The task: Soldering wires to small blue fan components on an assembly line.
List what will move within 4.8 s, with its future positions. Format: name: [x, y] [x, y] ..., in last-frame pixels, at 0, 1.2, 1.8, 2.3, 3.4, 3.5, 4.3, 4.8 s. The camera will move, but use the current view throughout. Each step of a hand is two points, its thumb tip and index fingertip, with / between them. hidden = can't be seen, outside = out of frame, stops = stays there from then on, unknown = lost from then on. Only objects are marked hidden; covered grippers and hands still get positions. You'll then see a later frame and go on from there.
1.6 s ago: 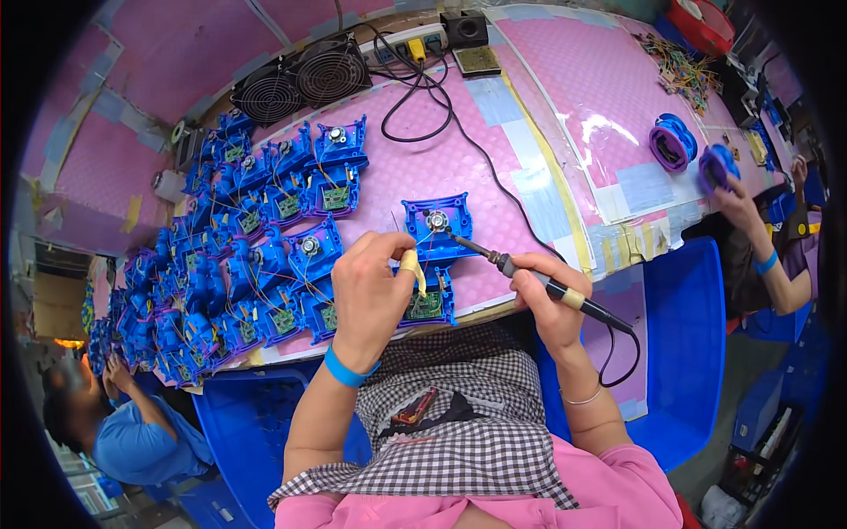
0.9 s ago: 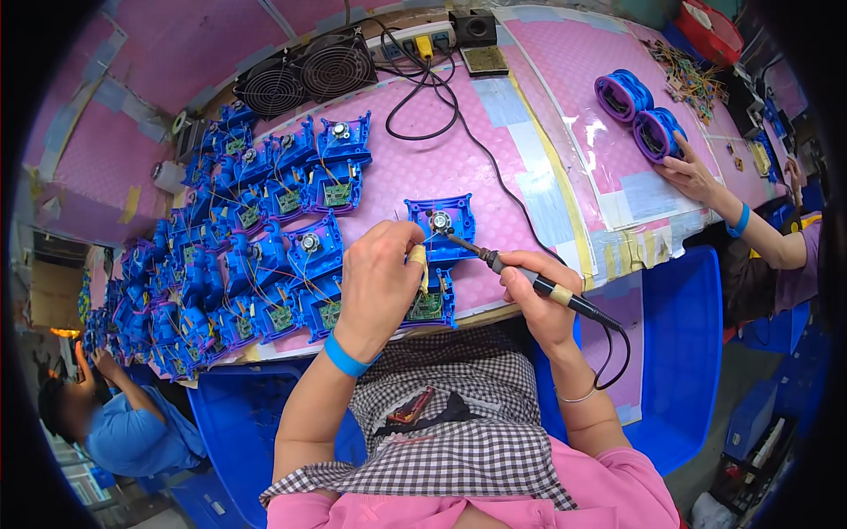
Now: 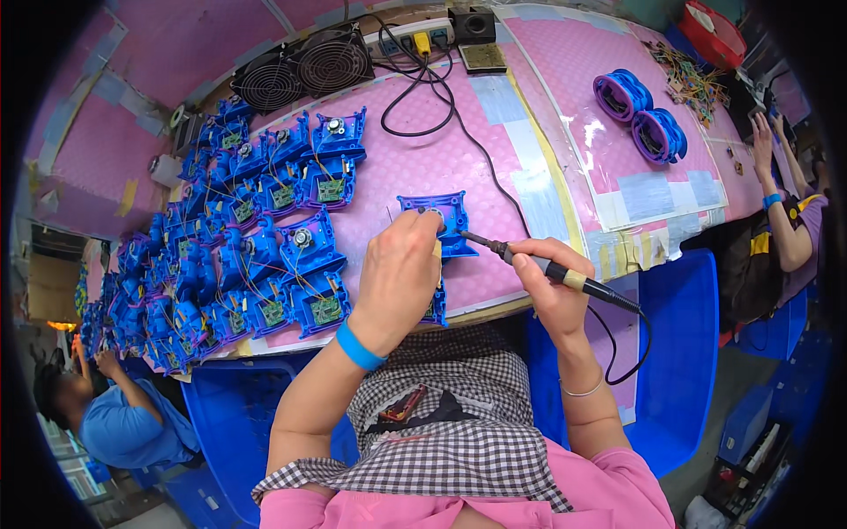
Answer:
blue and purple two-part housing: [446, 247] [430, 255] [442, 251] [451, 248] [452, 249] [452, 249] [453, 247] [435, 250]
left hand: [429, 245]/[436, 227] [404, 245]/[401, 233] unknown

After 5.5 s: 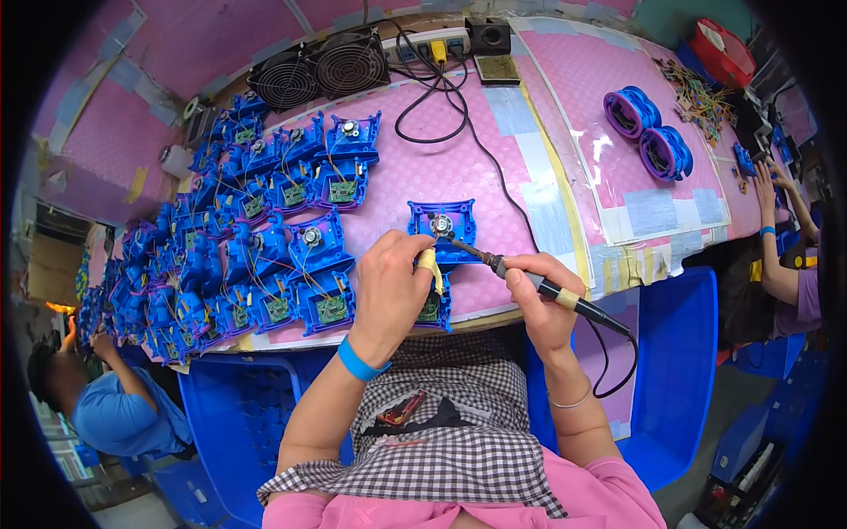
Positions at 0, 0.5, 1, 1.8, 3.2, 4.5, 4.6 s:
soldering iron: [543, 286] [543, 286] [576, 274] [597, 230] [690, 188] [535, 262] [567, 267]
blue and purple two-part housing: [446, 257] [447, 257] [447, 254] [466, 245] hidden hidden hidden
blue and purple two-part housing: [666, 153] [666, 153] [666, 153] [666, 153] [668, 163] [448, 253] [451, 253]
left hand: [425, 255]/[429, 242] [428, 253]/[430, 241] [426, 254]/[429, 240] [460, 283]/[454, 264] [412, 334]/[424, 361] [414, 308]/[397, 319] [394, 302]/[389, 307]
right hand: [511, 271]/[509, 261] [510, 274]/[509, 264] [557, 262]/[554, 248] [599, 215]/[583, 198] [662, 168]/[688, 171] [500, 262]/[513, 265] [532, 270]/[537, 260]

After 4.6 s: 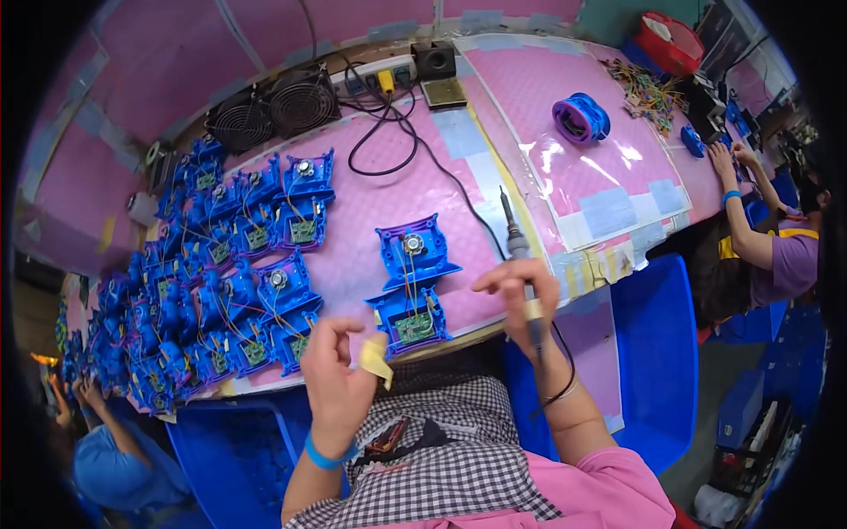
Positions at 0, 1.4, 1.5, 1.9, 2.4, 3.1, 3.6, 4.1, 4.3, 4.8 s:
soldering iron: [527, 280] [487, 293] [486, 291] [546, 291] [513, 302] [536, 292] [528, 284] [535, 286] [540, 279] [530, 284]
blue and purple two-part housing: [413, 282] [415, 286] [413, 286] [419, 282] [419, 282] [419, 282] [434, 274] [421, 279] stops
left hand: [364, 335]/[360, 340] [378, 281]/[368, 281] [374, 284]/[363, 282] [361, 297]/[370, 285] [391, 283]/[397, 269] [403, 285]/[408, 268] [414, 275]/[424, 250] [378, 274]/[385, 251] [385, 273]/[373, 258] [417, 280]/[419, 268]
right hand: [493, 288]/[497, 278] [459, 287]/[475, 291] [458, 287]/[474, 293] [559, 290]/[518, 264] [486, 292]/[475, 283] [509, 288]/[510, 275] [500, 275]/[494, 262] [507, 279]/[501, 268] [512, 272]/[506, 262] [502, 279]/[497, 268]

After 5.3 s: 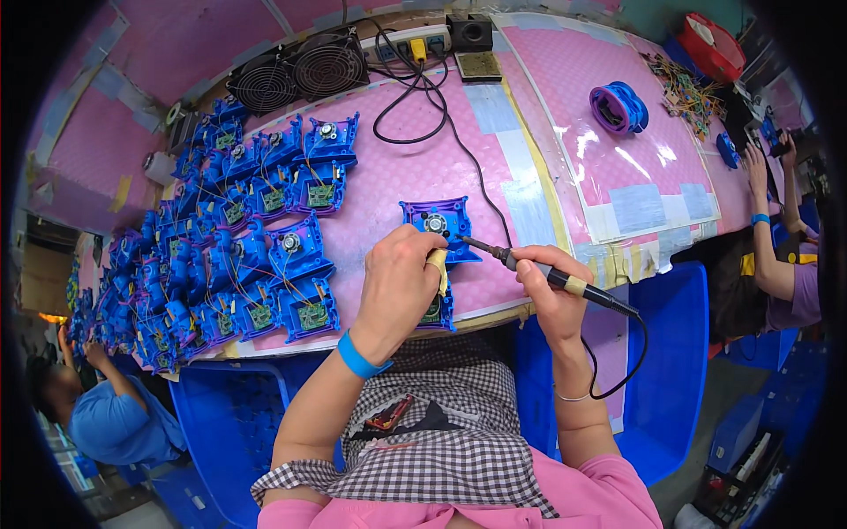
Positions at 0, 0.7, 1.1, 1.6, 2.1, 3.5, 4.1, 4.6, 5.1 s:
soldering iron: [549, 274] [549, 277] [559, 277] [562, 277] [551, 277] [566, 276] [534, 281] [561, 277] [571, 270]
left hand: [436, 254]/[441, 241] [439, 254]/[442, 241] [438, 252]/[440, 242] [438, 252]/[442, 241] [439, 252]/[440, 243] [431, 252]/[436, 240] [418, 249]/[421, 237] stops
right hand: [521, 265]/[517, 253] [522, 266]/[518, 255] [532, 268]/[528, 257] [537, 266]/[532, 255] [522, 267]/[519, 257] [539, 266]/[540, 250] [497, 270]/[497, 255] [529, 264]/[528, 250] [544, 262]/[544, 249]

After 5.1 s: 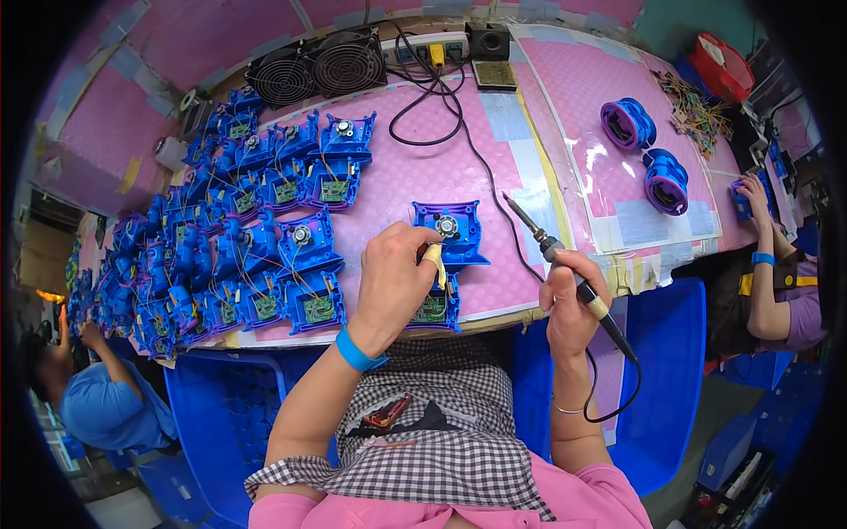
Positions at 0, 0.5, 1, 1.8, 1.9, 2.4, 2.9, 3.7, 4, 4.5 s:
soldering iron: [576, 276] [460, 284] [265, 171] [628, 120] [610, 122] [509, 249] [529, 184] [571, 278] [546, 293] [536, 286]
blue and purple two-part housing: [449, 257] [416, 262] [241, 186] [244, 175] [245, 174] stops
blue and purple two-part housing: [627, 124] [627, 124] [627, 124] [616, 114] [592, 114] [454, 251] [464, 244] [435, 265] stops
left hand: [428, 250]/[434, 237] [353, 307]/[366, 333] [406, 352]/[406, 347] [407, 338]/[416, 332] [408, 338]/[418, 333] [420, 301]/[406, 286] [427, 310]/[406, 315] [357, 294]/[364, 287] [394, 268]/[408, 255] [414, 253]/[417, 241]
right hand: [551, 268]/[551, 255] [431, 335]/[450, 302] [258, 213]/[259, 172] [611, 131]/[628, 113] [595, 132]/[609, 112] [464, 277]/[488, 240] [492, 176]/[523, 170] [579, 282]/[548, 257] [524, 280]/[518, 272] [506, 275]/[502, 260]

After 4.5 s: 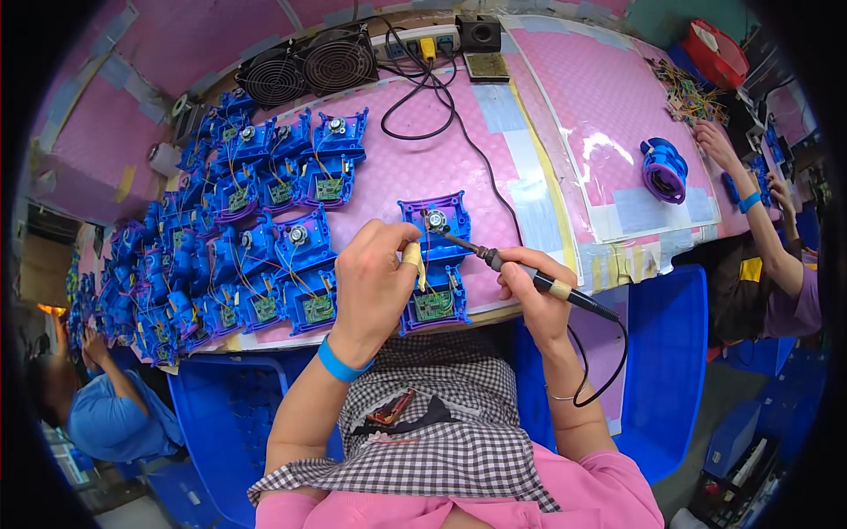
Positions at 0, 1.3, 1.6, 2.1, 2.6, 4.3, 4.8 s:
soldering iron: [536, 278] [551, 276] [547, 270] [548, 271] [553, 270] [557, 272] [561, 274]
blue and purple two-part housing: [435, 258] [442, 255] [451, 251] [437, 258] [437, 258] [456, 251] [457, 251]
left hand: [412, 249]/[414, 236] [422, 247]/[427, 235] [438, 243]/[443, 227] [410, 234]/[417, 224] [412, 240]/[398, 246] [439, 246]/[442, 235] [439, 247]/[440, 237]
right hand: [505, 267]/[500, 252] [520, 266]/[519, 253] [516, 256]/[514, 244] [516, 262]/[515, 249] [521, 260]/[520, 247] [525, 262]/[525, 249] [530, 262]/[530, 251]

